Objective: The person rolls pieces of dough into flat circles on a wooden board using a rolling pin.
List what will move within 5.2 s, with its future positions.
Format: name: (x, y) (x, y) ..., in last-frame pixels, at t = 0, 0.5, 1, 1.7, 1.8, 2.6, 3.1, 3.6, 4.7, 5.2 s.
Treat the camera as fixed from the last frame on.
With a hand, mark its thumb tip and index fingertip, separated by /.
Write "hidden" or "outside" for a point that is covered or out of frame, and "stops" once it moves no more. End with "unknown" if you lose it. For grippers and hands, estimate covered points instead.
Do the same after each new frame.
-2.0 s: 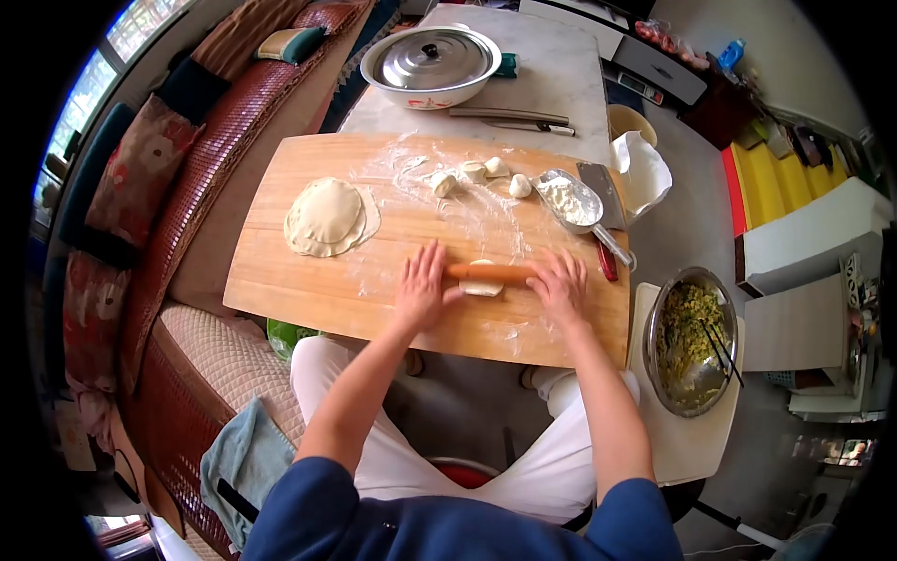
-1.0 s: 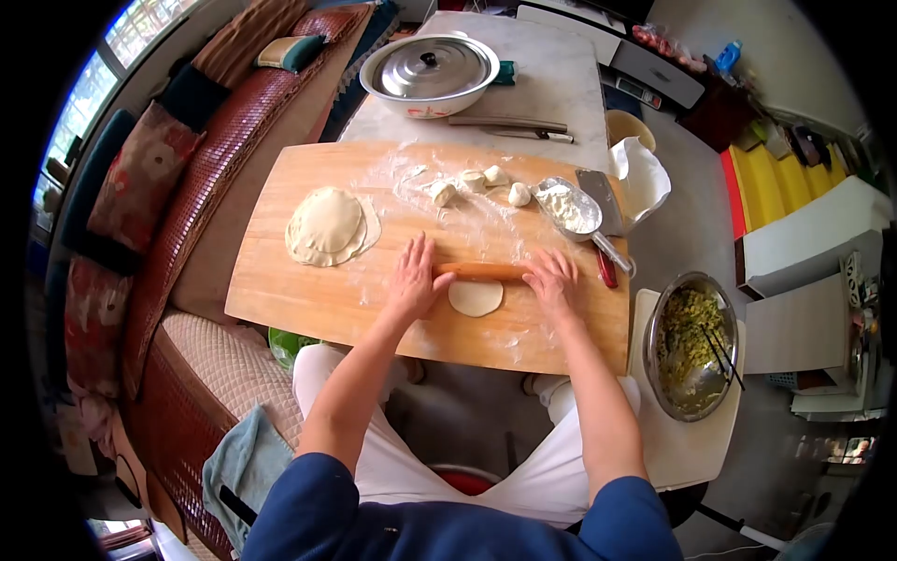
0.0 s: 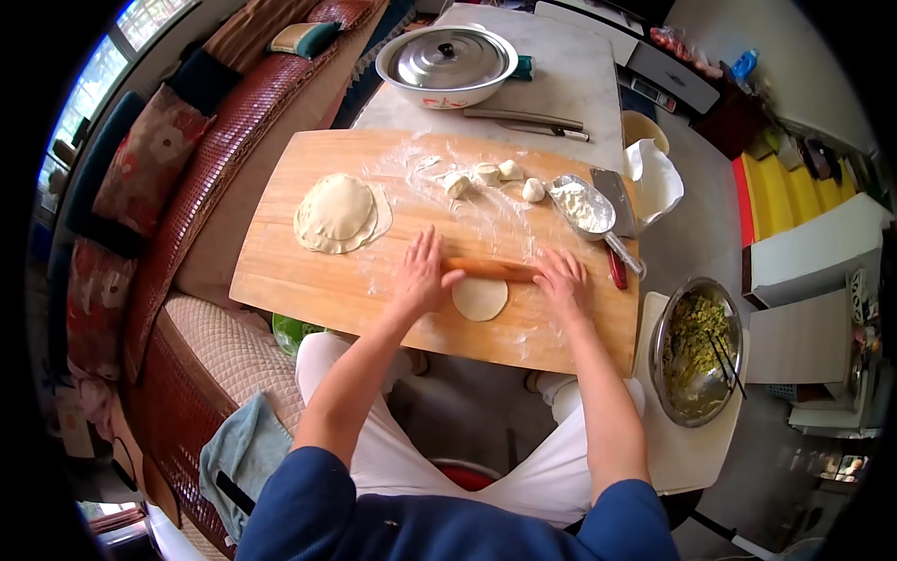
wooden rolling pin: (491, 268) (490, 272) (482, 261) (562, 247) (563, 245) (564, 246) (562, 245) (564, 245) (563, 245) (502, 295)
flat dough circle: (479, 296) (481, 297) (482, 298) (486, 226) (495, 198) (528, 277) (465, 285) (513, 257) (515, 294) (496, 293)
left hand: (459, 285)/(437, 240) (455, 280)/(432, 238) (443, 250)/(421, 215) (492, 239)/(488, 232) (500, 222)/(498, 214) (556, 295)/(550, 251) (457, 281)/(451, 253) (508, 236)/(502, 228) (523, 311)/(534, 274) (464, 305)/(453, 264)
right hand: (535, 284)/(537, 269) (530, 285)/(531, 267) (523, 279)/(528, 259) (584, 294)/(597, 287) (584, 293)/(597, 287) (585, 291)/(598, 285) (584, 292)/(597, 286) (586, 293)/(598, 288) (585, 293)/(597, 288) (545, 302)/(549, 287)

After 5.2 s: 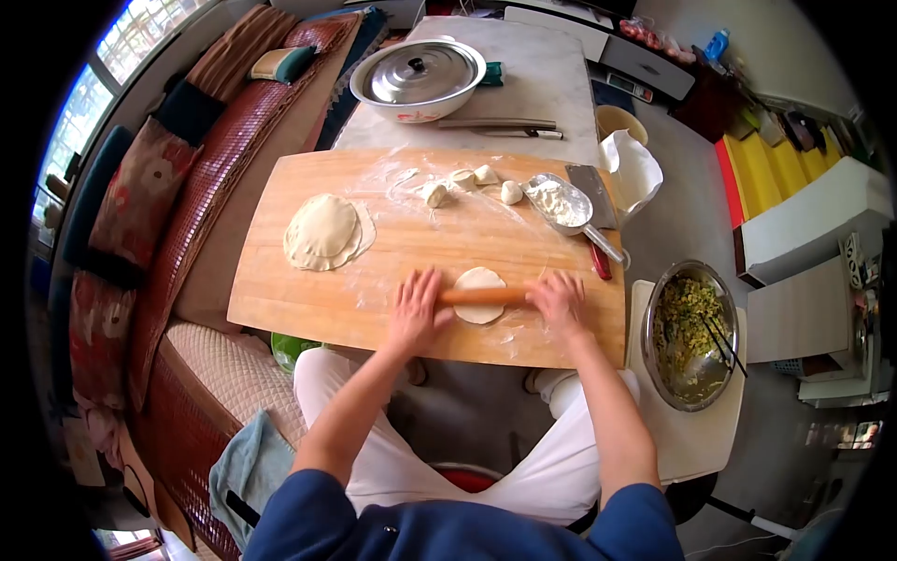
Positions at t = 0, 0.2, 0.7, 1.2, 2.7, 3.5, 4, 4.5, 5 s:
wooden rolling pin: (485, 296) (489, 274) (491, 278) (489, 283) (482, 295) (459, 285) (460, 287) (459, 282) (550, 231)
flat dough circle: (479, 295) (478, 296) (474, 299) (471, 299) (463, 303) (459, 305) (457, 305) (451, 305) (456, 284)
left hand: (450, 309)/(435, 270) (456, 291)/(440, 252) (454, 296)/(439, 256) (456, 301)/(438, 261) (446, 308)/(424, 267) (422, 284)/(399, 253) (422, 284)/(400, 255) (423, 279)/(403, 248) (482, 291)/(464, 259)
right hand: (528, 300)/(531, 284) (530, 286)/(532, 270) (529, 288)/(530, 273) (529, 291)/(529, 277) (522, 297)/(522, 282) (501, 281)/(498, 264) (502, 284)/(499, 266) (499, 283)/(495, 259) (572, 281)/(582, 273)

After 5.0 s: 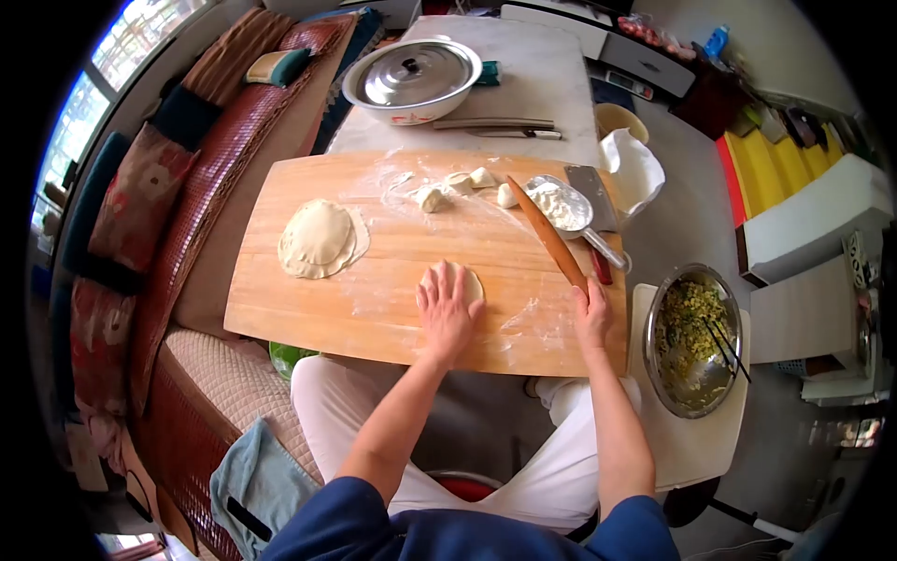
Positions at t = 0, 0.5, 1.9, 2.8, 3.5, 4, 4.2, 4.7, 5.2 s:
wooden rolling pin: (548, 236) (569, 239) (472, 295) (456, 270) (540, 261) (484, 287) (487, 290) (485, 277) (535, 257)
flat dough circle: (451, 292) (540, 312) (449, 304) (441, 295) (469, 295) (456, 307) (454, 304) (451, 297) (456, 297)
left hand: (479, 298)/(460, 265) (559, 339)/(565, 302) (441, 313)/(423, 271) (419, 262)/(396, 232) (488, 312)/(482, 271) (452, 304)/(435, 263) (459, 328)/(445, 281) (452, 291)/(433, 252) (483, 306)/(466, 266)
right hand: (572, 287)/(582, 279) (592, 297)/(599, 287) (517, 301)/(515, 283) (504, 275)/(501, 257) (572, 308)/(584, 290) (527, 286)/(524, 269) (532, 297)/(529, 280) (526, 286)/(523, 264) (571, 306)/(577, 287)

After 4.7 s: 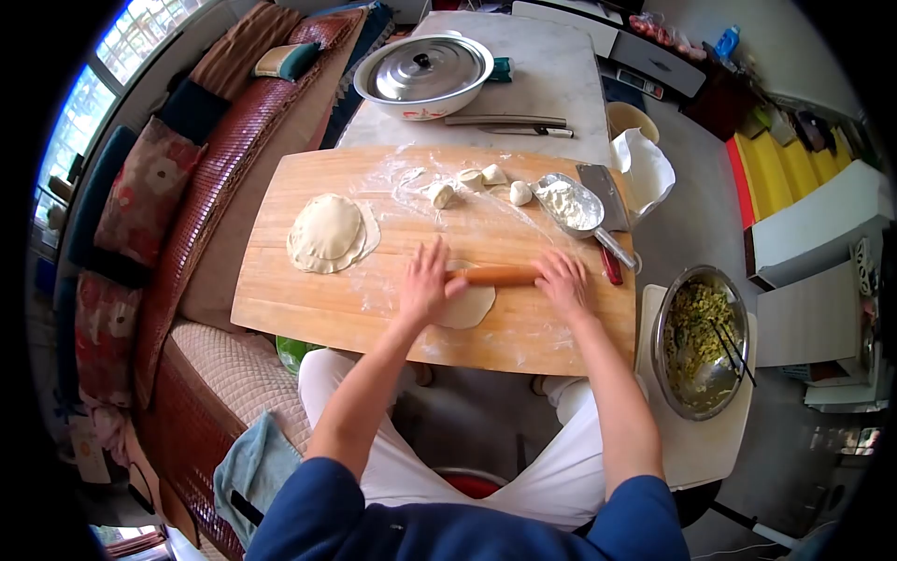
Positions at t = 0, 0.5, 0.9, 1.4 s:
wooden rolling pin: (496, 275) (546, 256) (511, 319) (510, 326)
left hand: (463, 289)/(444, 249) (493, 304)/(477, 263) (467, 352)/(463, 303) (472, 366)/(463, 314)
right hand: (537, 285)/(535, 263) (582, 306)/(588, 287) (558, 326)/(556, 308) (555, 328)/(549, 309)

